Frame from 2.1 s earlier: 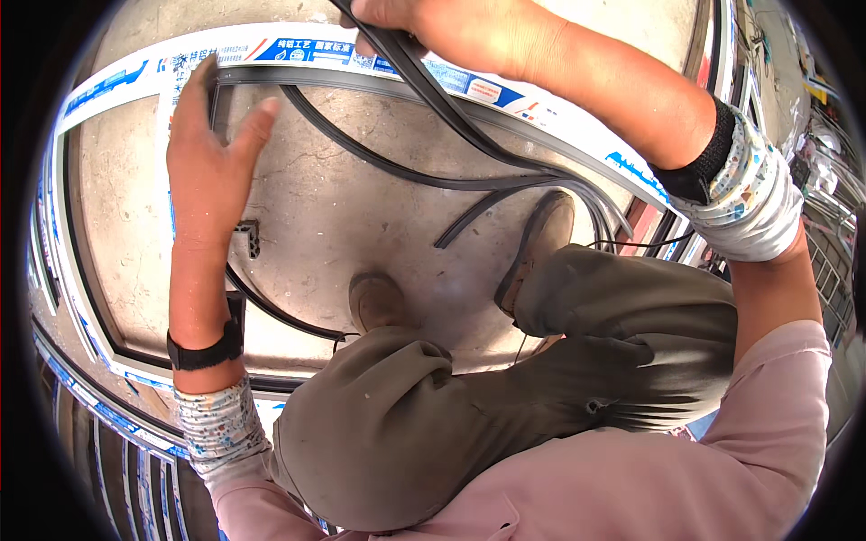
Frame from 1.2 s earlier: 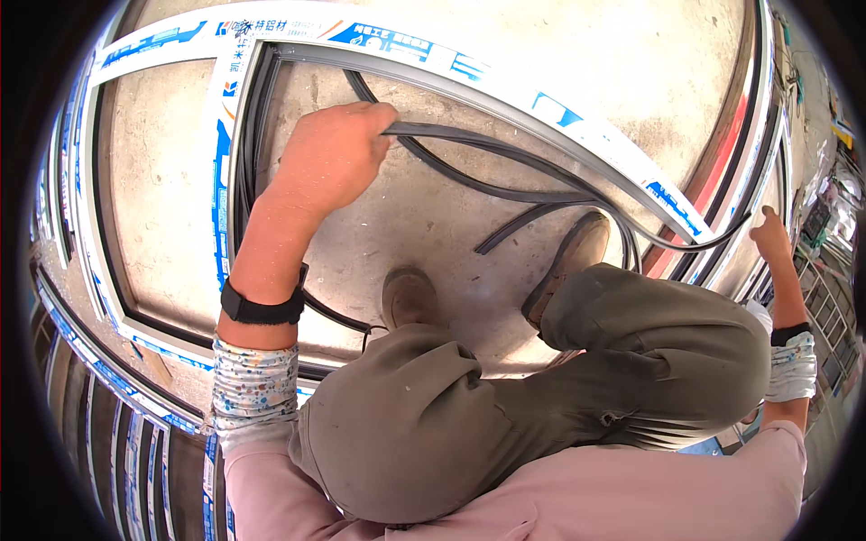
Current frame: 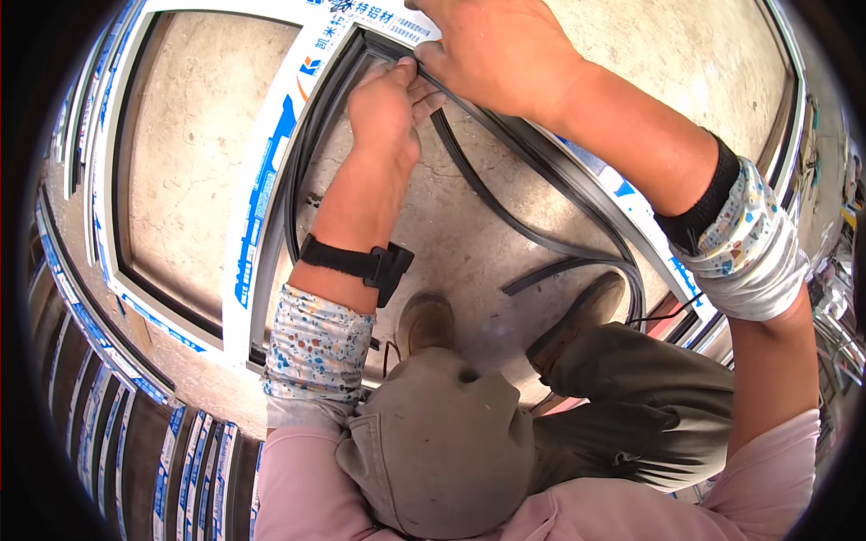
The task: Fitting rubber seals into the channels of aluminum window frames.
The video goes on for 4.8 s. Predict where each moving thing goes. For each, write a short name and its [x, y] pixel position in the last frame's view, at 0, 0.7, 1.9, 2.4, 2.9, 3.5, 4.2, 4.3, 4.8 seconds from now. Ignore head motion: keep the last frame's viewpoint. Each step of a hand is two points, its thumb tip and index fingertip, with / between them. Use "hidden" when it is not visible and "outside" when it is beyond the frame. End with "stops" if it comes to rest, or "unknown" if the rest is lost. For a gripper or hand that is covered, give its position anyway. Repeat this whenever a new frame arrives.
black rubber seal strip: [521, 139] [506, 133] [497, 133] [511, 140] [515, 143] [541, 157] [549, 158] [551, 161] [556, 170]
left hand: [403, 62]/[417, 61] [420, 59]/[424, 56] [431, 84]/[430, 82] [348, 52]/[296, 17] [361, 54]/[313, 28] [492, 124]/[475, 124] [507, 115]/[507, 115] stops
right hand: [434, 44]/[441, 14] [384, 27]/[399, 2] [386, 21]/[393, 5] [410, 52]/[419, 12] [410, 56]/[416, 12] [463, 62]/[449, 12] [459, 80]/[448, 8] [463, 81]/[459, 12] [449, 70]/[453, 31]

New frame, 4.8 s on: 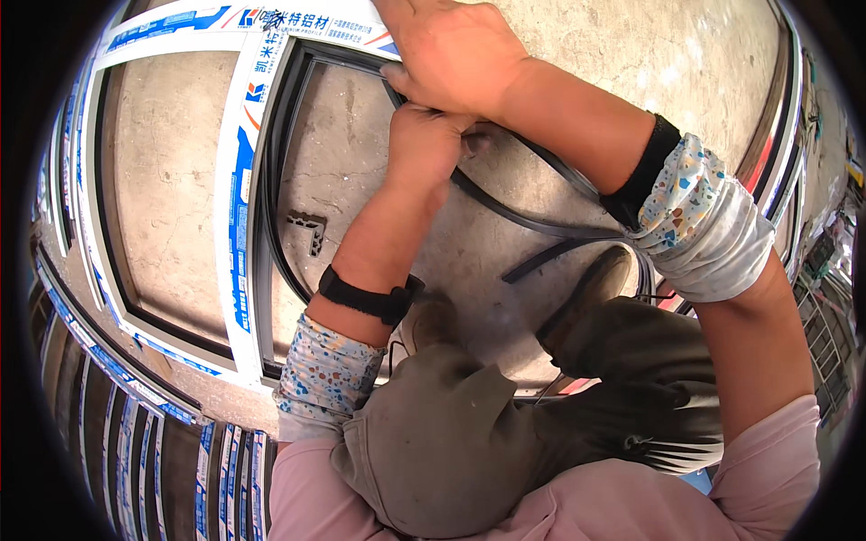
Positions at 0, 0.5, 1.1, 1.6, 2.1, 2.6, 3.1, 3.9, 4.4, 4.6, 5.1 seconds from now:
black rubber seal strip: [541, 154] [528, 137] [517, 128] [570, 169] [572, 171] [578, 172] [595, 186] [610, 199] [596, 190] [528, 133] [623, 212]
left hand: [485, 98]/[482, 99] [486, 99]/[486, 95] [483, 99]/[486, 98] [512, 119]/[510, 111] [523, 119]/[513, 113] [549, 135]/[547, 139] [566, 162]/[564, 161] [570, 163]/[569, 155] [569, 158]/[574, 158] [572, 160]/[576, 161] [589, 179]/[585, 173]
right hand: [407, 62]/[406, 17] [380, 27]/[380, 2] [341, 26]/outside [473, 89]/[476, 33] [455, 72]/[452, 16] [437, 52]/[437, 22] [500, 109]/[492, 51] [501, 98]/[506, 61] [454, 62]/[454, 34] [393, 35]/[386, 7] [538, 129]/[535, 65]

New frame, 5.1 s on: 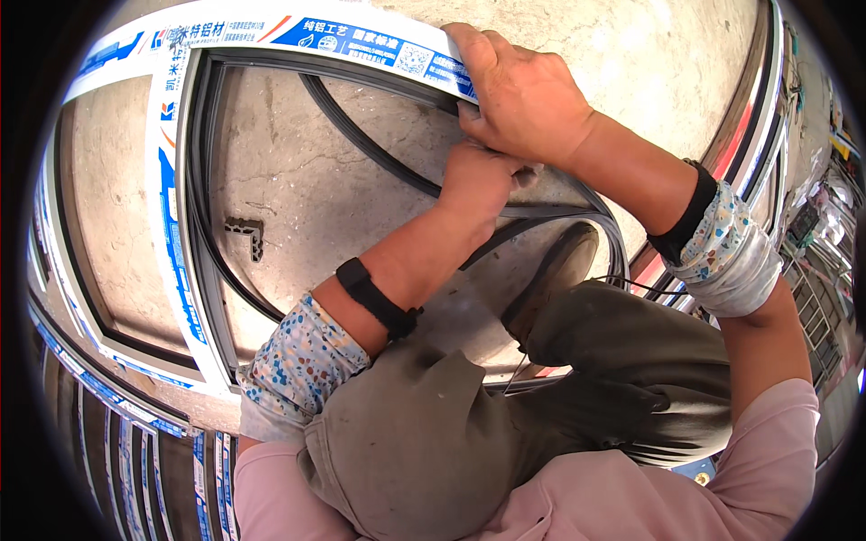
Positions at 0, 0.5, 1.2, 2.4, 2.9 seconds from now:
black rubber seal strip: [575, 185] [535, 147] [556, 169] [555, 168] [579, 188]
left hand: [535, 151]/[531, 146] [437, 131]/[434, 103] [441, 97]/[482, 55] [458, 103]/[497, 64] [483, 116]/[551, 85]
right hand: [468, 101]/[455, 30] [428, 54]/[416, 1] [625, 294]/[629, 269] [603, 245]/[616, 220] [598, 252]/[610, 229]

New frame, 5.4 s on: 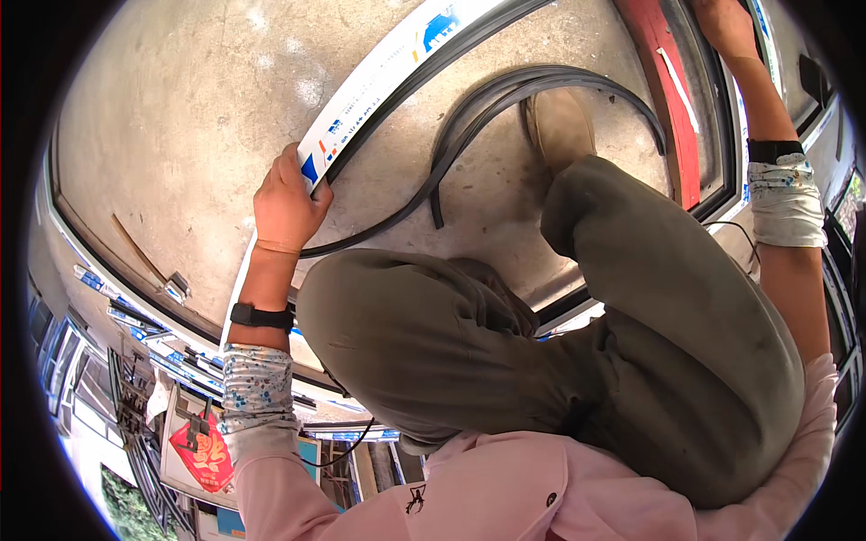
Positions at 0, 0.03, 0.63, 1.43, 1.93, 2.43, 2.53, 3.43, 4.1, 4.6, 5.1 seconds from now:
black rubber seal strip: [406, 89] [403, 89] [460, 36] [452, 32] [466, 15] [459, 21] [463, 34] [457, 30] [467, 37] [454, 55] [472, 50]
left hand: [320, 181]/[296, 141] [318, 183]/[295, 142] [452, 40]/outside outside outside unknown

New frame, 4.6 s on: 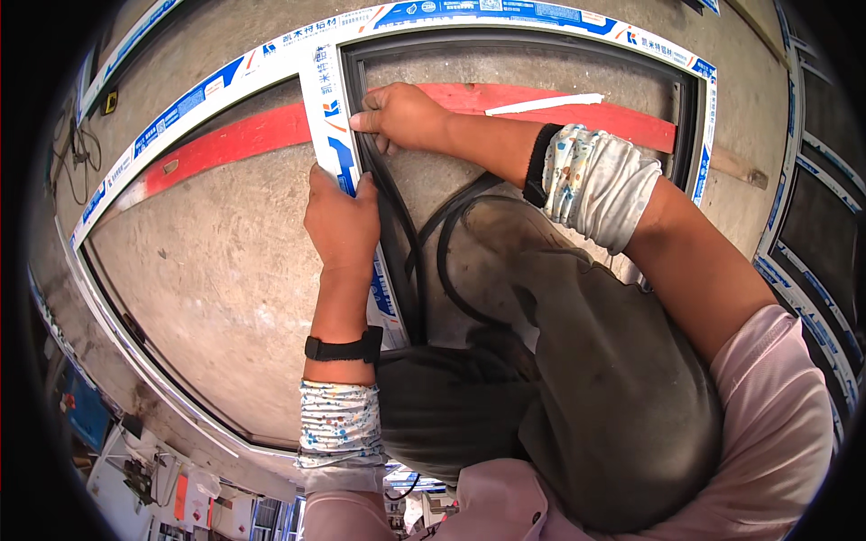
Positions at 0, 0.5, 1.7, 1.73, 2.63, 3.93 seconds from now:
black rubber seal strip: [410, 241] [412, 239] [411, 238] [412, 237] [390, 240] [372, 223]
black rubber seal strip: [429, 227] [429, 227] [429, 227] [429, 227] [429, 227] [691, 169]
left hand: [365, 175]/[330, 169] [356, 74]/[279, 78] [351, 73]/[285, 66] [350, 71]/[283, 66] [350, 83]/[284, 80] [348, 80]/[293, 53]
right hand: [349, 123]/[362, 127] [350, 123]/[363, 129] [364, 131]/[365, 135] [364, 130]/[364, 133] [426, 136]/[424, 125] [822, 298]/[825, 281]

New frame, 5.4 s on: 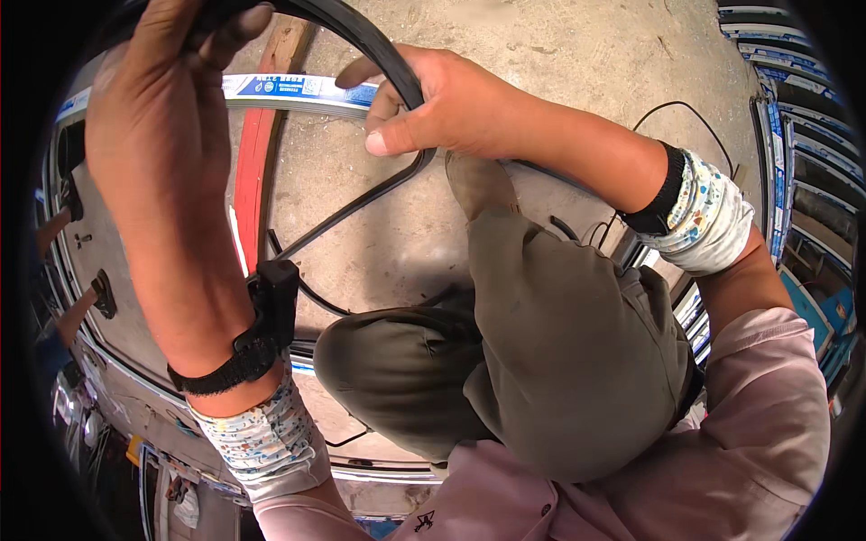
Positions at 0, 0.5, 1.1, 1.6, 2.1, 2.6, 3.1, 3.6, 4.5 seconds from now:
black rubber seal strip: [372, 41] outside [566, 255] [567, 231] [629, 220] [612, 217] [605, 205] [612, 213] [606, 214]
right hand: [377, 136]/[361, 77] [644, 82]/[629, 59] [649, 354]/[649, 338] [615, 269]/[610, 254] [651, 235]/[641, 226] [653, 206]/[644, 199] [635, 206]/[633, 197] stops

